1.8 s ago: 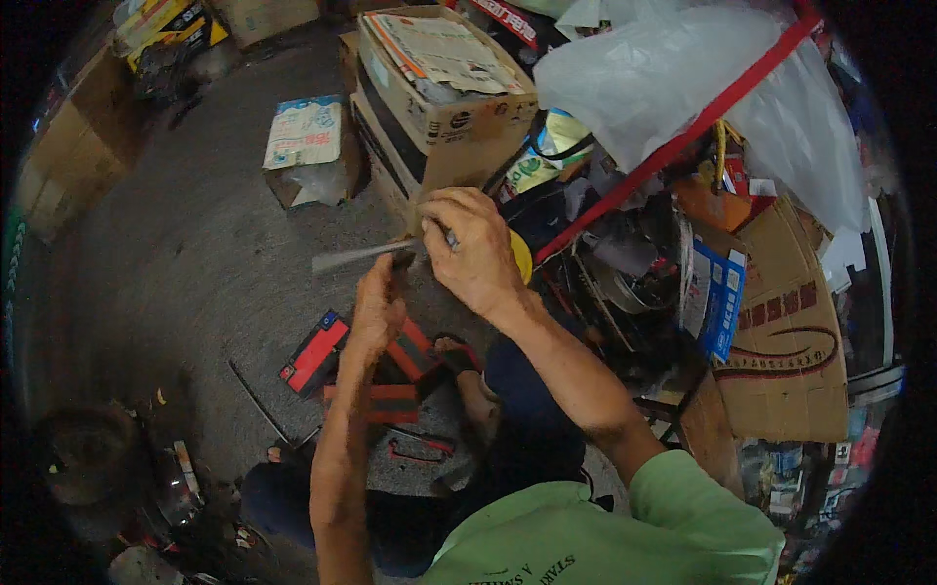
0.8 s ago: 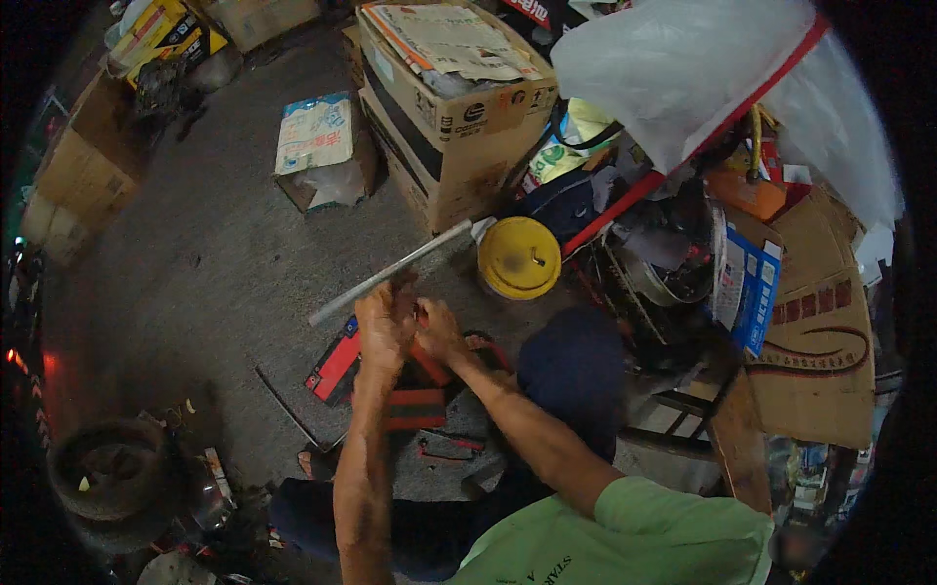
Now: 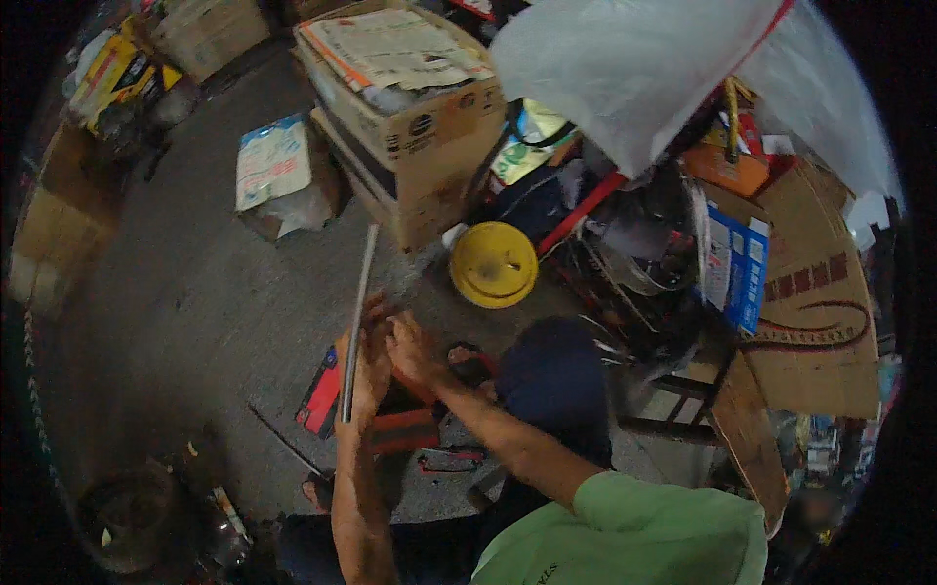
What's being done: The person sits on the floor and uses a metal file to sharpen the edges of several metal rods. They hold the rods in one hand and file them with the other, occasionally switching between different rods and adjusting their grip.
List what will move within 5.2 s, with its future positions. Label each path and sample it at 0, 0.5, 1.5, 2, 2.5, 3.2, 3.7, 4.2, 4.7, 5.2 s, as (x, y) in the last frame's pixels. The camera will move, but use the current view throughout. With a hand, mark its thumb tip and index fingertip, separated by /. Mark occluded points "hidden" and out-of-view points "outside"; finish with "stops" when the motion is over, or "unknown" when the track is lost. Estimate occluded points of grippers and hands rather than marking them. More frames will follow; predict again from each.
metal T-handle wrench: (359, 319) (355, 321) (324, 333) (291, 354) (213, 479) (268, 529) (243, 572) outside outside outside
short orange cable: (390, 372) (390, 372) (390, 372) (388, 384) (416, 481) (447, 535) (457, 520) hidden hidden hidden
left hand: (379, 321)/(381, 296) (379, 312)/(371, 309) (353, 308)/(362, 318) (322, 322)/(345, 330) (221, 467)/(282, 447) (271, 516)/(310, 501) (222, 560)/(255, 542) outside/(230, 577) outside outside
right hand: (385, 335)/(388, 315) (385, 336)/(388, 318) (388, 332)/(395, 321) (388, 336)/(395, 326) (428, 412)/(426, 400) (461, 401)/(455, 395) (484, 385)/(481, 377) (484, 418)/(484, 413) (449, 476)/(443, 470) (410, 493)/(413, 490)

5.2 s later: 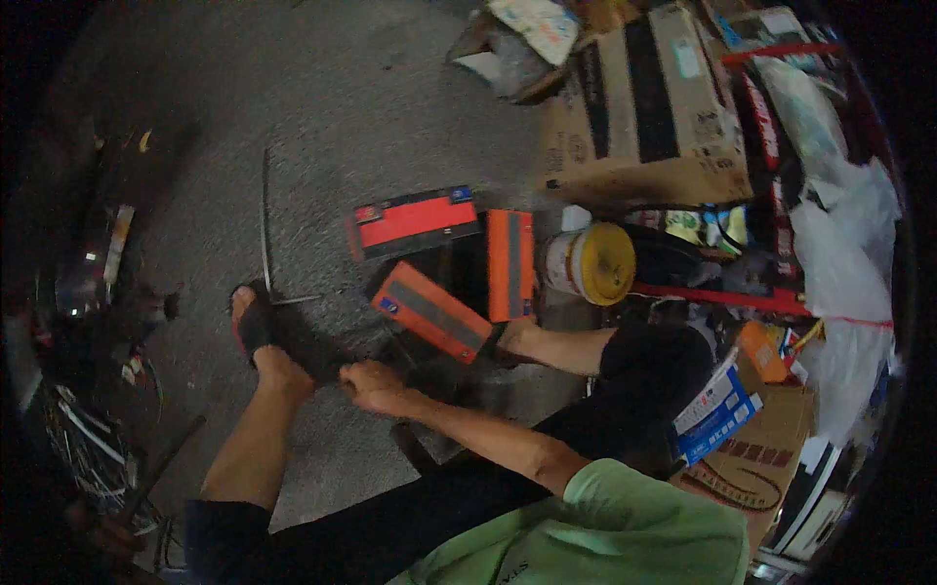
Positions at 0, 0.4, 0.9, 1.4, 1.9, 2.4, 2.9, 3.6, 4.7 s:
metal T-handle wrench: (143, 490) (166, 468) (80, 467) (84, 474) (83, 477) (89, 488) (95, 492) (104, 493) (109, 502)
right hand: (348, 387)/(351, 386) (464, 350)/(456, 336) (517, 303)/(519, 294) (521, 303)/(521, 294) (520, 300)/(524, 300) (515, 291)/(526, 291) (515, 293)/(523, 294) (525, 300)/(527, 291) (521, 298)/(524, 290)

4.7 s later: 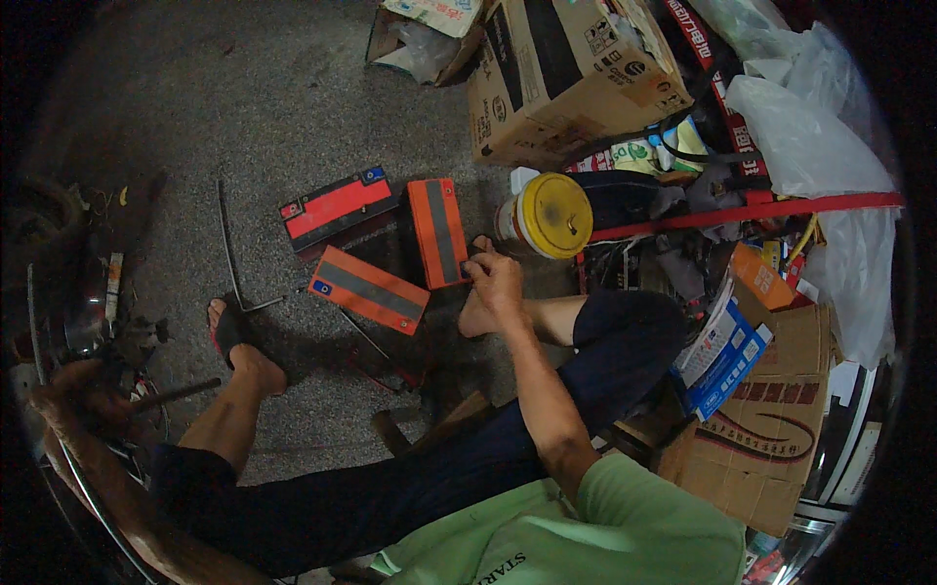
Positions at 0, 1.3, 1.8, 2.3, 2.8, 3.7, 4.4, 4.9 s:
metal T-handle wrench: (70, 417) (70, 420) (71, 418) (67, 421) (66, 433) (92, 399) (123, 337) (135, 298)
left hand: (42, 388)/(79, 370) (44, 388)/(86, 366) (43, 387)/(87, 366) (40, 390)/(83, 368) (46, 392)/(84, 375) (106, 251)/(141, 259) (114, 318)/(144, 317) (125, 284)/(157, 292)
right hand: (469, 265)/(472, 257) (464, 264)/(472, 266) (461, 266)/(472, 266) (461, 264)/(470, 271) (462, 256)/(471, 268) (299, 294)/(304, 292) (325, 333)/(318, 323) (344, 332)/(335, 331)

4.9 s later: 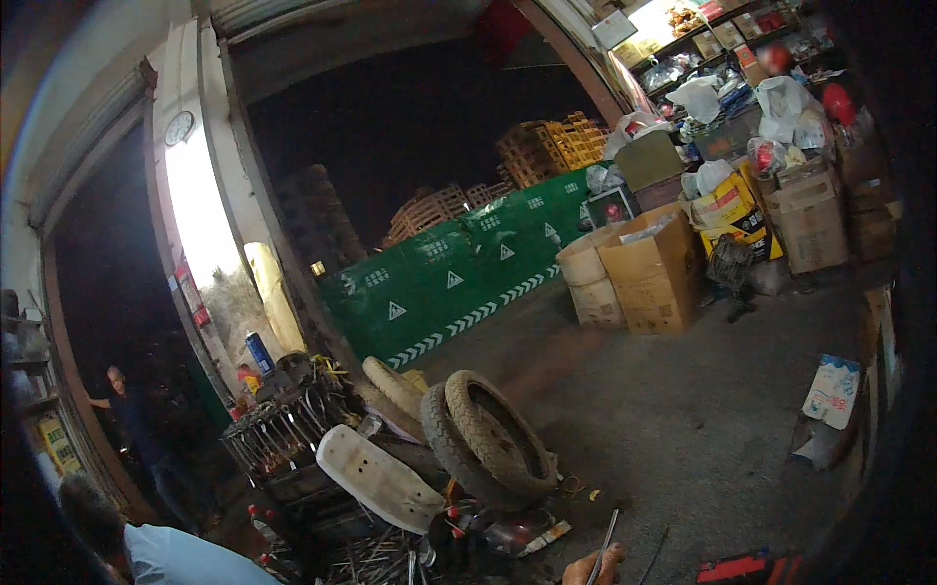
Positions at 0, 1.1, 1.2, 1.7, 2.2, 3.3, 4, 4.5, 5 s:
metal T-handle wrench: (600, 559) (574, 554) (565, 557) (557, 555) stops
left hand: (606, 551)/(609, 564) (581, 526)/(597, 546) (573, 530)/(589, 549) (564, 529)/(580, 547) (571, 530)/(584, 548) (565, 533)/(578, 553) (577, 530)/(581, 553) stops
right hand: outside outside/(781, 584) (783, 581)/(784, 579) (791, 557)/(795, 551) (790, 560)/(789, 560) (789, 561)/(792, 563) (790, 562)/(793, 566) (793, 555)/(797, 563) (794, 558)/(801, 558)

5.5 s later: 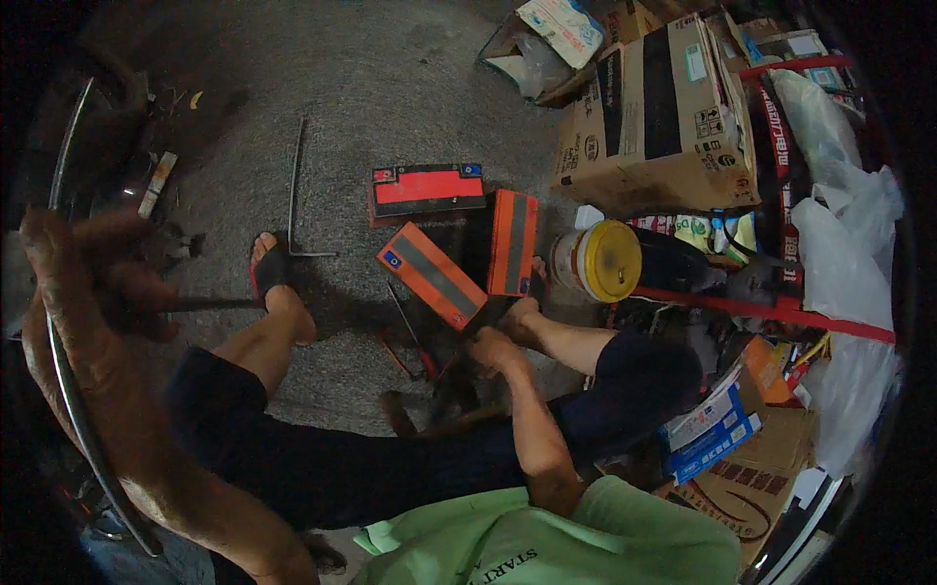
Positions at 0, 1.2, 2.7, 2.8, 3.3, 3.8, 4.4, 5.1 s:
metal T-handle wrench: (70, 304) (113, 248) (70, 258) (70, 260) (75, 252) (76, 259) (85, 261) (85, 267)
left hand: (46, 203)/(127, 236) (97, 126)/(178, 190) (52, 151)/(146, 205) (52, 152)/(148, 210) (57, 149)/(151, 209) (65, 141)/(152, 209) (75, 143)/(152, 211) (81, 134)/(152, 237)
right hand: (471, 343)/(478, 347) (435, 376)/(437, 369) (475, 176)/(474, 177) (475, 176)/(474, 175) (473, 170)/(477, 175) (475, 171)/(476, 170) (471, 168)/(480, 171) (454, 184)/(475, 192)

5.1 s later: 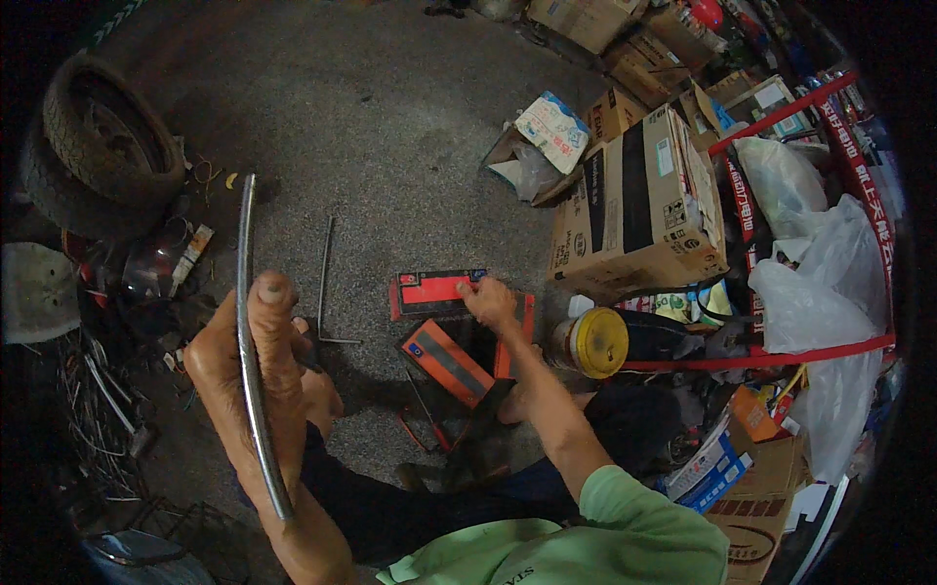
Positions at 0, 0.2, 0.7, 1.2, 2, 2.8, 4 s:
metal T-handle wrench: (247, 345) (251, 347) (237, 354) (240, 351) (248, 348) (250, 352) (238, 365)
left hand: (269, 264)/(287, 331) (270, 263)/(290, 329) (255, 271)/(279, 341) (260, 268)/(277, 343) (268, 270)/(281, 345) (278, 271)/(279, 343) (282, 288)/(271, 327)
right hand: (464, 285)/(481, 290) (464, 295)/(477, 300) (431, 278)/(431, 275) (421, 271)/(421, 268) (418, 279)/(418, 279) (415, 277)/(417, 276) (393, 411)/(400, 409)

